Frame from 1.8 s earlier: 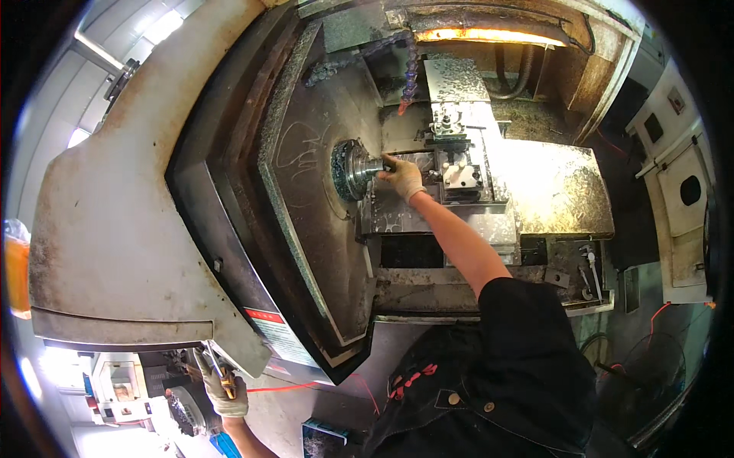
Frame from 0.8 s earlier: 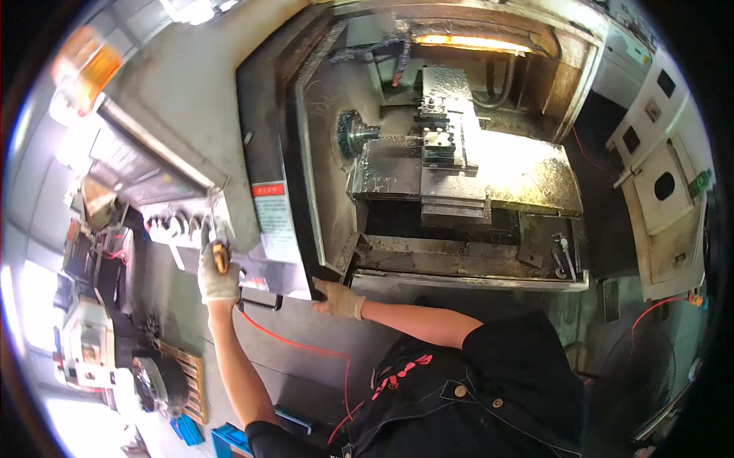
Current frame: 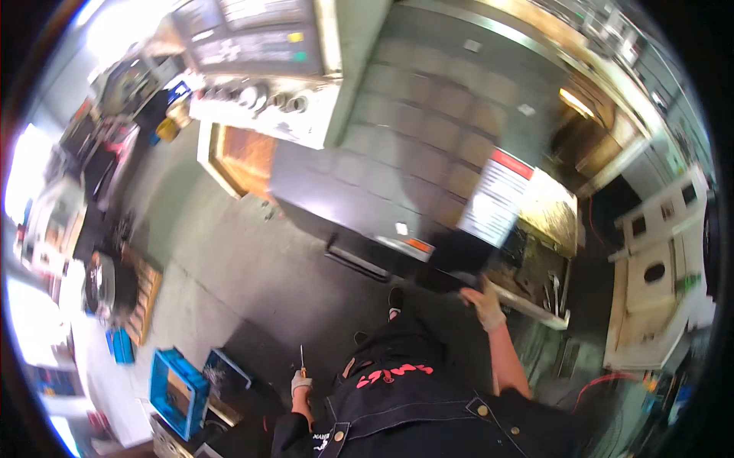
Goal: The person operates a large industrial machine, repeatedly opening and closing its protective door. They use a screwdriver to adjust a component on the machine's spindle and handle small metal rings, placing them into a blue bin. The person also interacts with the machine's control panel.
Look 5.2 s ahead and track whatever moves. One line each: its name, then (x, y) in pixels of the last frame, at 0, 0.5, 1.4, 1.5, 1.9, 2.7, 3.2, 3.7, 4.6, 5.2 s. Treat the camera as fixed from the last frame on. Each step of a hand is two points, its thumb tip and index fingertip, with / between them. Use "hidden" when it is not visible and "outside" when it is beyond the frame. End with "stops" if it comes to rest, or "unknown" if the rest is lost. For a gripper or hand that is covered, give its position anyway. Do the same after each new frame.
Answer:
orange-handled screwdriver: (303, 368) (287, 330) (318, 420) (323, 424) (311, 418) (283, 404) (196, 357) (228, 384) (323, 414) (351, 435)
gray sliding lathe door with clean warning label: (424, 160) (474, 151) hidden hidden hidden hidden hidden hidden hidden hidden
small metal ring: hidden hidden (240, 336) (238, 370) (228, 435) hidden hidden hidden hidden hidden
small metal ring: hidden (188, 388) (188, 388) (188, 388) (188, 388) (185, 393) (148, 344) (183, 387) hidden hidden
left hand: (307, 379)/(302, 373) (298, 345)/(291, 341) (328, 419)/(324, 424) (330, 420)/(328, 425) (363, 415)/(365, 417) (287, 396)/(285, 405) (201, 356)/(199, 358) (235, 379)/(228, 384) (327, 405)/(322, 417) (345, 426)/(344, 435)
right hand: (464, 291)/(466, 278) (454, 315)/(452, 320) (230, 337)/(233, 339) (234, 372)/(235, 374) (230, 440)/(221, 428) (182, 394)/(188, 397) (140, 340)/(145, 348) (172, 386)/(181, 388) (194, 434)/(201, 442) outside

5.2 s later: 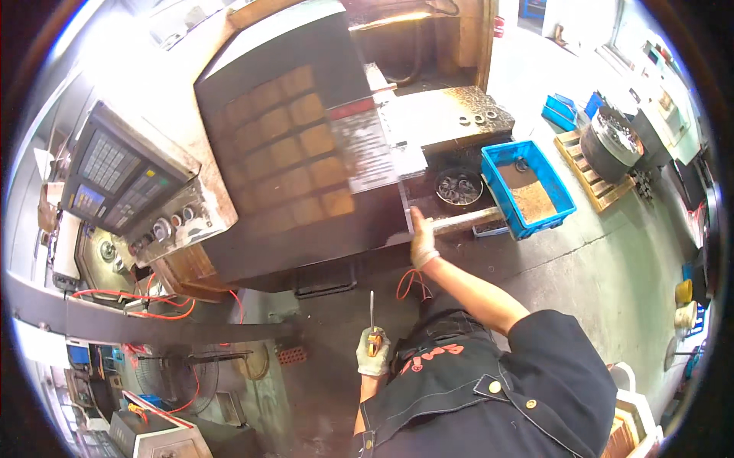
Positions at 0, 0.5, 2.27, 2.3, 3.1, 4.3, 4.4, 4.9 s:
orange-handled screwdriver: (373, 335) (359, 281) (311, 186) (311, 187) (308, 169) (310, 162) (312, 164) (308, 157)
dark sliding lathe door with stained window grid: (292, 158) (206, 136) stops
left hand: (384, 340)/(378, 330) (373, 288)/(360, 271) (322, 187)/(317, 196) (320, 187)/(315, 197) (318, 170)/(311, 180) (317, 165)/(313, 175) (318, 166)/(315, 176) (312, 159)/(306, 167)
right hand: (416, 208)/(405, 219) (350, 231)/(345, 239) (306, 131)/(317, 130) (304, 131)/(314, 131) (309, 130)/(312, 128) stops

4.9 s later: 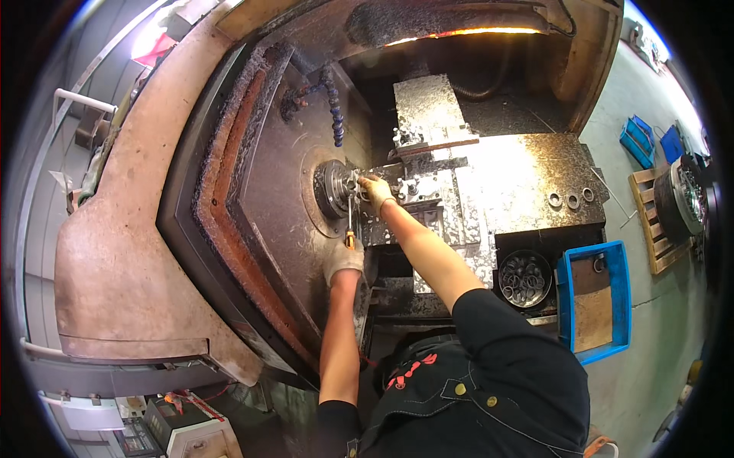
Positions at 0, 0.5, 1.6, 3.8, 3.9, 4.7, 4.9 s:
orange-handled screwdriver: (350, 232) (354, 240) (369, 327) (245, 372) (246, 373) (330, 412) (388, 412)
dark sliding lathe door with stained window grid: (203, 266) (203, 266) (203, 266) (222, 346) (225, 347) outside outside
small metal ring: (360, 189) (353, 187) (342, 189) (314, 243) (314, 243) hidden hidden
small metal ring: (352, 182) (355, 177) (364, 177) (346, 359) (346, 359) (409, 364) (450, 384)
left hand: (354, 241)/(347, 244) (360, 246)/(350, 254) (380, 331)/(374, 327) (249, 373)/(238, 366) (248, 372)/(237, 366) (350, 418)/(341, 410) (398, 420)/(397, 414)
right hand: (359, 179)/(358, 180) (353, 185)/(353, 184) (350, 184)/(352, 179) (355, 374)/(347, 360) (353, 380)/(345, 365) (392, 390)/(394, 365) (444, 400)/(442, 380)

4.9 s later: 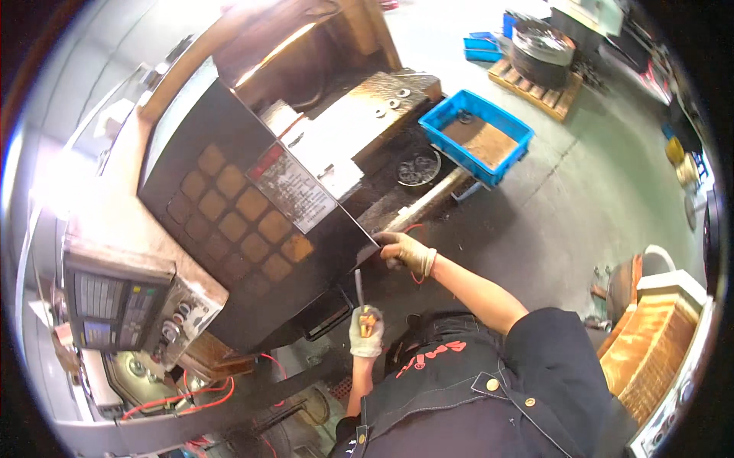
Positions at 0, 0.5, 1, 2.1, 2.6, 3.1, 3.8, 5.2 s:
orange-handled screwdriver: (365, 316) (478, 280) (519, 291) (493, 374) (516, 396) (522, 416) (530, 418) (520, 423)
dark sliding lathe door with stained window grid: (241, 223) (477, 180) (477, 180) hidden hidden hidden hidden hidden
small metal ring: (382, 240) (538, 249) (580, 294) (485, 405) outside outside outside outside
left hand: (382, 321)/(373, 312) (474, 294)/(483, 284) (509, 297)/(516, 291) (483, 375)/(493, 378) (503, 403)/(510, 405) (505, 420)/(515, 425) (521, 418)/(530, 425) (517, 418)/(525, 422)
right hand: (386, 253)/(374, 243) (541, 248)/(537, 243) (592, 294)/(581, 283) (492, 410)/(492, 405) outside outside outside outside

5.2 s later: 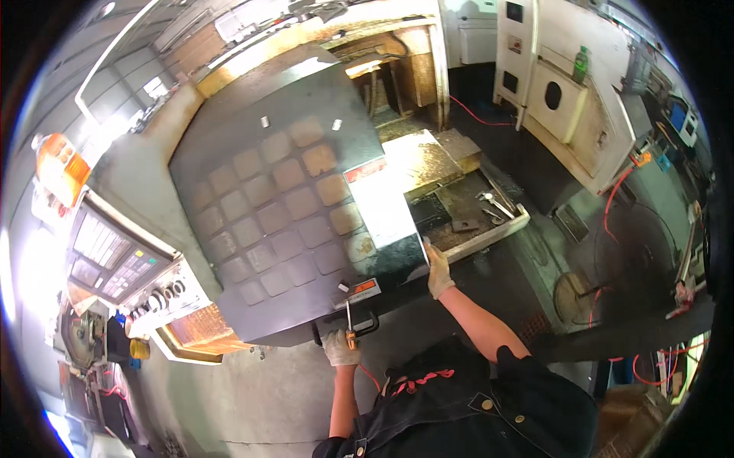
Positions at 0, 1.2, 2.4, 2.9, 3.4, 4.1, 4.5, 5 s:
orange-handled screwdriver: (351, 333) (356, 329) (357, 327) (354, 330) (341, 342) (296, 382) (320, 387) (321, 327)
gray sliding lathe door with clean warning label: (292, 204) (281, 213) (281, 213) (277, 218) (291, 218) (254, 232) (226, 259) (199, 201)
small metal ring: (427, 242) hidden hidden hidden (433, 241) (365, 271) (327, 291) (338, 314)
left hand: (354, 340)/(345, 333) (358, 335)/(350, 327) (360, 333)/(349, 325) (358, 334)/(347, 326) (358, 342)/(348, 325) (316, 382)/(310, 371) (333, 388)/(327, 378) (330, 338)/(323, 333)
right hand: (425, 244)/(418, 242) (443, 241)/(428, 234) (437, 239)/(425, 236) (436, 240)/(425, 237) (434, 241)/(426, 239) (360, 276)/(356, 278) (321, 300)/(322, 293) (340, 305)/(335, 311)

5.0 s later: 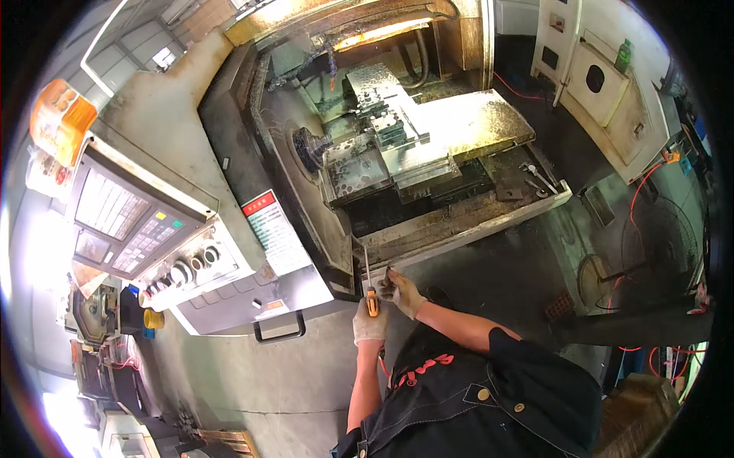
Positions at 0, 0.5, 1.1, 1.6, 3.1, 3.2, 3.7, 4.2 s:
orange-handled screwdriver: (372, 295) (367, 242) (353, 147) (337, 195) (345, 198) (355, 209) (362, 299) (234, 309)
small metal ring: (387, 281) (391, 239) (396, 211) (358, 162) (336, 148) stops
left hand: (382, 308)/(373, 301) (377, 252)/(365, 245) (359, 157)/(353, 161) (348, 202)/(339, 202) (354, 206)/(344, 207) (363, 218)/(351, 217) (373, 294)/(365, 283) (238, 312)/(223, 297)
right hand: (390, 271)/(383, 277) (392, 240)/(383, 247) (396, 210)/(389, 219) (350, 164)/(347, 169) (333, 151)/(333, 147) (332, 149)/(332, 142) stops

